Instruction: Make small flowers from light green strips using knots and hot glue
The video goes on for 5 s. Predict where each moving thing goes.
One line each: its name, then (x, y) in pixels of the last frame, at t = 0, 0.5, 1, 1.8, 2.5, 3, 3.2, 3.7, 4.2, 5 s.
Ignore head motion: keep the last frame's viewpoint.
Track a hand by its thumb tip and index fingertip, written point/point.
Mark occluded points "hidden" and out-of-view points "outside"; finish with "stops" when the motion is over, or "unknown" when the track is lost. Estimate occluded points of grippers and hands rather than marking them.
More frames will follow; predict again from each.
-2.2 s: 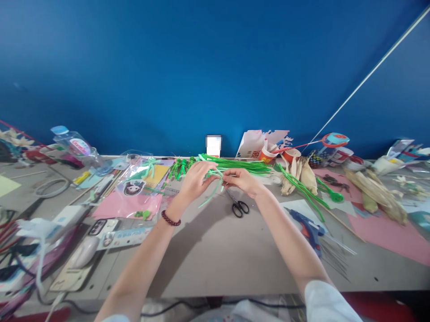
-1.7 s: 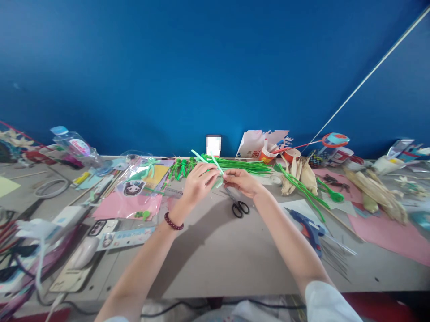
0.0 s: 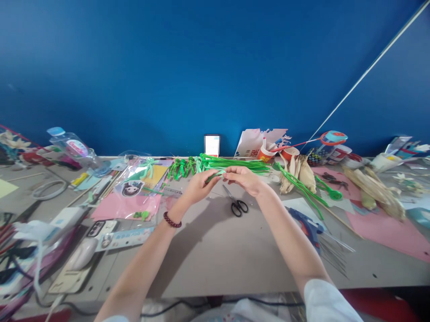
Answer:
left hand: (220, 178)/(220, 179) (219, 175)/(216, 183) (220, 172)/(221, 184) (218, 174)/(222, 185) (218, 174)/(218, 169) stops
right hand: (222, 176)/(222, 175) (225, 169)/(226, 172) (224, 172)/(218, 171) (222, 170)/(219, 168) (223, 170)/(217, 167) (223, 170)/(220, 168) (224, 171)/(220, 170) stops

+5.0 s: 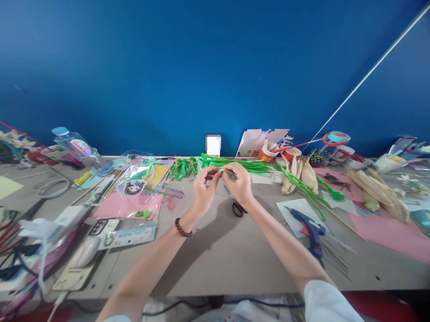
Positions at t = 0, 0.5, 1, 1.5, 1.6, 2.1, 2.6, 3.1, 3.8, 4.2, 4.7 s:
light green knotted strips: (220, 171) (219, 169) (220, 170) (223, 175) (223, 176) (222, 176) (224, 176) (224, 175) (224, 174) (225, 173) (225, 179)
left hand: (220, 173)/(220, 171) (218, 171)/(217, 165) (218, 170)/(217, 170) (219, 171)/(221, 172) (219, 171)/(221, 172) (221, 171)/(222, 171) (225, 174)/(225, 174) (225, 174)/(224, 175) (224, 172)/(223, 179) (226, 174)/(227, 182) (226, 177)/(226, 188)
right hand: (226, 172)/(220, 172) (224, 169)/(217, 168) (221, 170)/(218, 167) (222, 171)/(219, 168) (221, 171)/(217, 168) (221, 171)/(222, 169) (223, 171)/(221, 171) (224, 168)/(224, 170) (225, 172)/(220, 169) (226, 171)/(221, 169) (226, 174)/(225, 180)

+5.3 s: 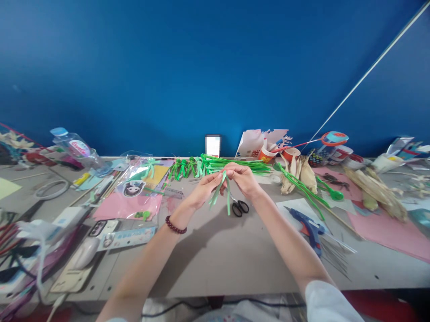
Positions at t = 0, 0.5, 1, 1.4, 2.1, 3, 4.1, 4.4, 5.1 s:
light green knotted strips: (224, 179) (224, 181) (224, 179) (223, 178) (224, 175) (221, 173) stops
left hand: (225, 175)/(225, 187) (225, 175)/(220, 188) (222, 172)/(224, 185) (225, 175)/(227, 188) (226, 176)/(227, 185) (222, 175)/(224, 178) (222, 175)/(223, 174) (221, 175)/(223, 173) (217, 176)/(218, 178)
right hand: (225, 172)/(223, 174) (225, 174)/(221, 173) (226, 169)/(222, 173) (228, 168)/(223, 171) (225, 171)/(222, 175) (221, 175)/(219, 169) stops

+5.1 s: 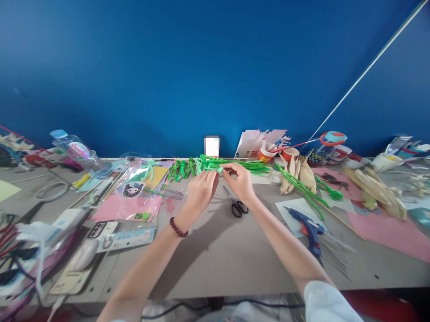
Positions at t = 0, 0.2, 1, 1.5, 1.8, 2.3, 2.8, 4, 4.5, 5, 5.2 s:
light green knotted strips: (220, 171) (220, 171) (221, 171) (221, 178) (223, 180) (219, 180) (220, 174) (225, 173) (227, 181) stops
left hand: (216, 177)/(217, 179) (219, 178)/(219, 180) (222, 175)/(223, 180) (224, 177)/(223, 184) (225, 178)/(223, 185) (225, 174)/(227, 180) (223, 173)/(225, 180) (227, 178)/(224, 187) (230, 187)/(234, 195) (234, 199)/(233, 202) (235, 201)/(233, 202)
right hand: (224, 171)/(220, 167) (223, 171)/(219, 168) (224, 169)/(220, 166) (224, 171)/(219, 172) (226, 172)/(222, 173) (226, 168)/(220, 169) (223, 169)/(221, 169) (231, 162)/(226, 164) stops

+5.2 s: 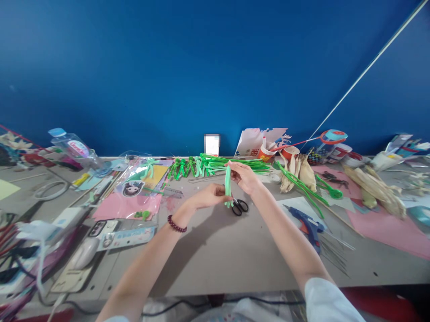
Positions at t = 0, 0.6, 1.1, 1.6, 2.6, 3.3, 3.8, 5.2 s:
light green knotted strips: (228, 182) (223, 176) (222, 174) (221, 174) (221, 173) (222, 174) (221, 179) (219, 180)
left hand: (235, 200)/(233, 200) (231, 179)/(232, 179) (222, 175)/(226, 180) (222, 177)/(221, 183) (217, 179)/(219, 178) (214, 181)/(219, 180) (225, 175)/(224, 186) (227, 177)/(223, 185)
right hand: (228, 163)/(226, 166) (226, 167)/(227, 168) (223, 168)/(225, 170) (223, 168)/(225, 171) (222, 169)/(223, 174) (222, 171)/(224, 176) (227, 173)/(221, 170) (223, 170)/(223, 173)

